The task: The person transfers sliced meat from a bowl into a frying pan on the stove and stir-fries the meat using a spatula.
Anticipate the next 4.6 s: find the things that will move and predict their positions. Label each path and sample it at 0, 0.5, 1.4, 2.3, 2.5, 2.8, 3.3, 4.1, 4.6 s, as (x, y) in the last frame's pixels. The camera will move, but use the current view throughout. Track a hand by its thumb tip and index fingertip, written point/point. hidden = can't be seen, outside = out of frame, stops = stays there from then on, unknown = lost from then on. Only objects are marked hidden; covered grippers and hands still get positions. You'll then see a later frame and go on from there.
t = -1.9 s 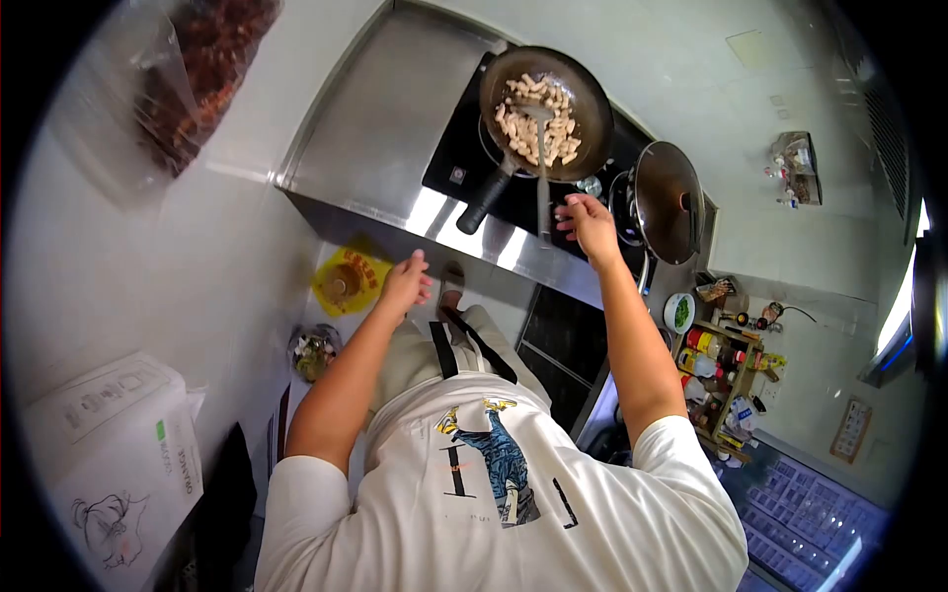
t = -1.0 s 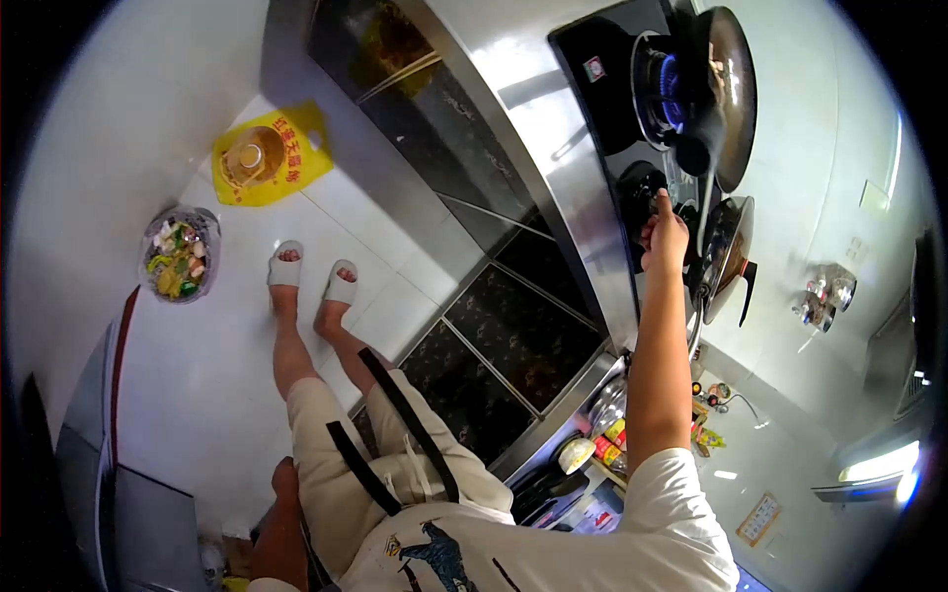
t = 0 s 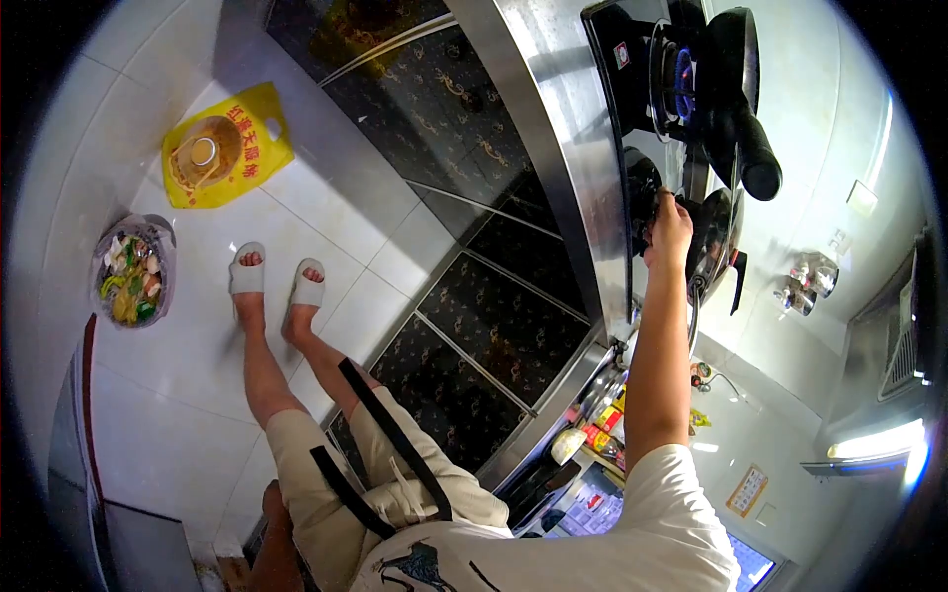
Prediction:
metal spatula: (725, 164) (724, 162) (833, 203) (846, 213) (831, 161) (829, 194) (846, 219) (862, 241) (815, 180)
sliced meat pieces: (734, 87) (734, 87) (797, 116) (810, 136) (783, 121) (797, 122) (810, 129) (812, 163) (770, 100)
stove control knob: (653, 221) (658, 201) stops
left hand: (293, 485)/(285, 492) (256, 490)/(256, 493) (757, 157)/(722, 165) (755, 156)/(717, 170) (759, 156)/(726, 168) (766, 159)/(733, 167) (767, 155)/(724, 158) (772, 162)/(737, 173) (758, 155)/(719, 163)
right hand: (665, 188)/(657, 198) (698, 216)/(672, 221) (783, 249)/(773, 234) (794, 258)/(783, 243) (794, 185)/(780, 173) (781, 242)/(771, 223) (804, 249)/(792, 230) (813, 285)/(806, 268) (774, 205)/(762, 193)

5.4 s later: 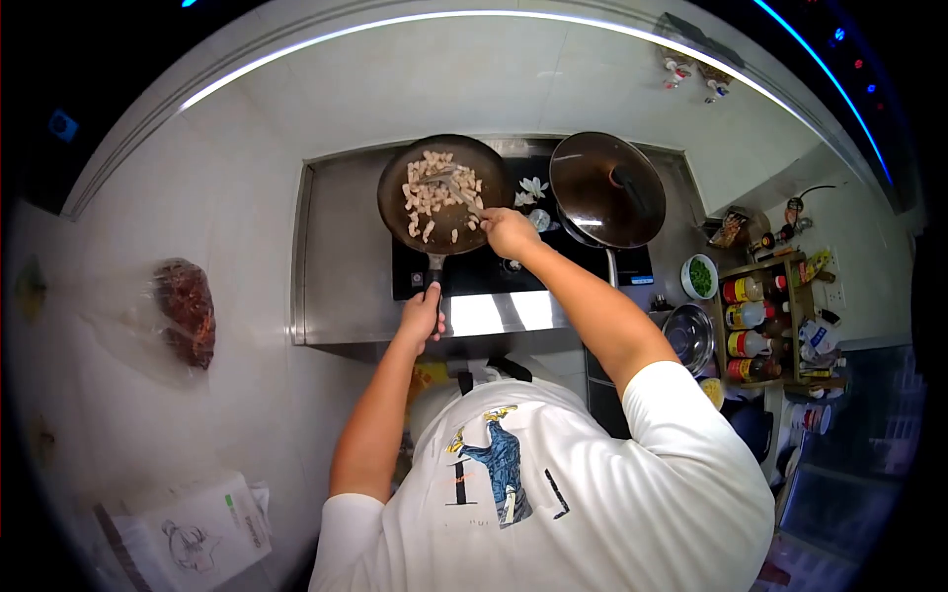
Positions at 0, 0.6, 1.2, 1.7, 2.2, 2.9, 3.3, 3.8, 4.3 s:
metal spatula: (462, 198) (479, 199) (478, 218) (487, 208) (473, 191) (507, 200) (498, 187) (473, 182) (477, 215)
sliced meat pieces: (440, 189) (435, 203) (443, 206) (438, 199) (431, 192) (451, 214) (436, 226) (425, 207) (439, 207)
right hand: (486, 224)/(483, 218) (508, 211)/(506, 204) (526, 217)/(518, 210) (527, 208)/(526, 205) (506, 193)/(502, 188) (543, 213)/(540, 208) (553, 194)/(549, 190) (498, 194)/(497, 193) (522, 215)/(514, 209)

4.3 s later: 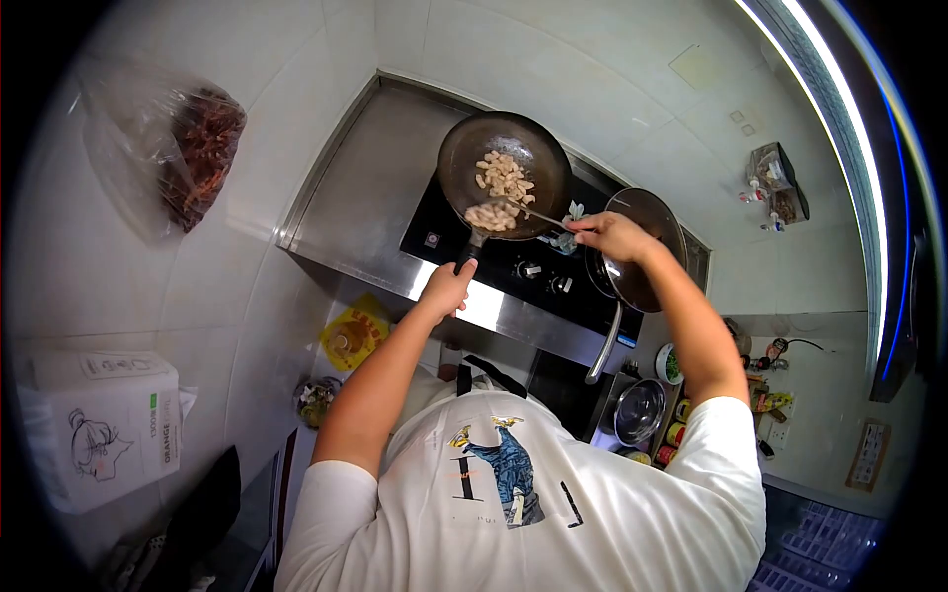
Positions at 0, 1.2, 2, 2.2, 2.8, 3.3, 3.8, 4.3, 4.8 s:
metal spatula: (533, 213) (585, 222) (546, 203) (545, 231) (513, 179) (568, 225) (536, 206) (555, 213) (572, 226)
right hand: (576, 237)/(569, 226) (620, 243)/(617, 233) (592, 235)/(587, 233) (593, 255)/(590, 252) (537, 203)/(537, 196) (609, 254)/(605, 244) (561, 231)/(560, 224) (582, 247)/(580, 240) (605, 252)/(605, 243)

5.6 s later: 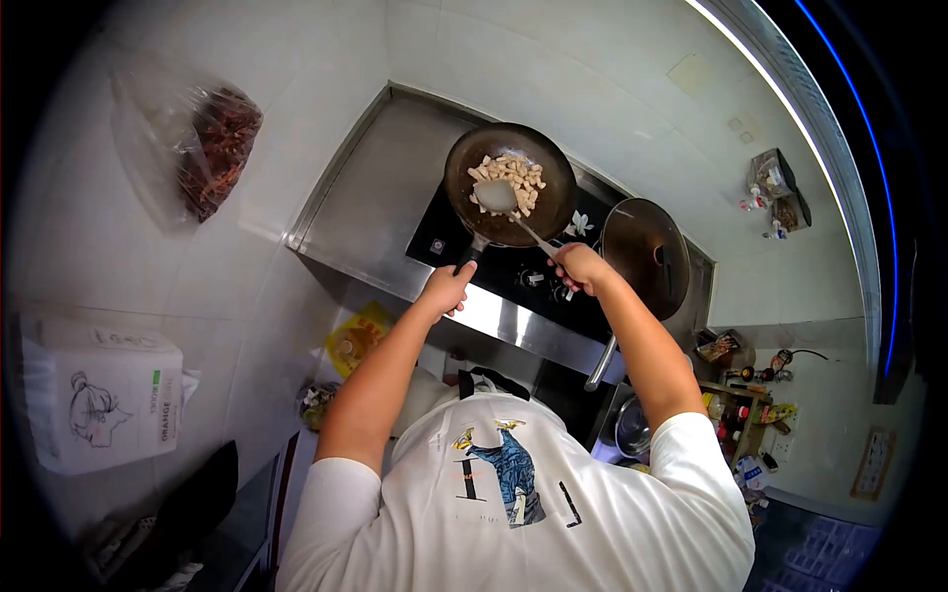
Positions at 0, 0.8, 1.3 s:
metal spatula: (523, 225) (521, 222) (507, 201)
right hand: (555, 254)/(552, 263) (560, 244)/(555, 239) (538, 229)/(536, 225)

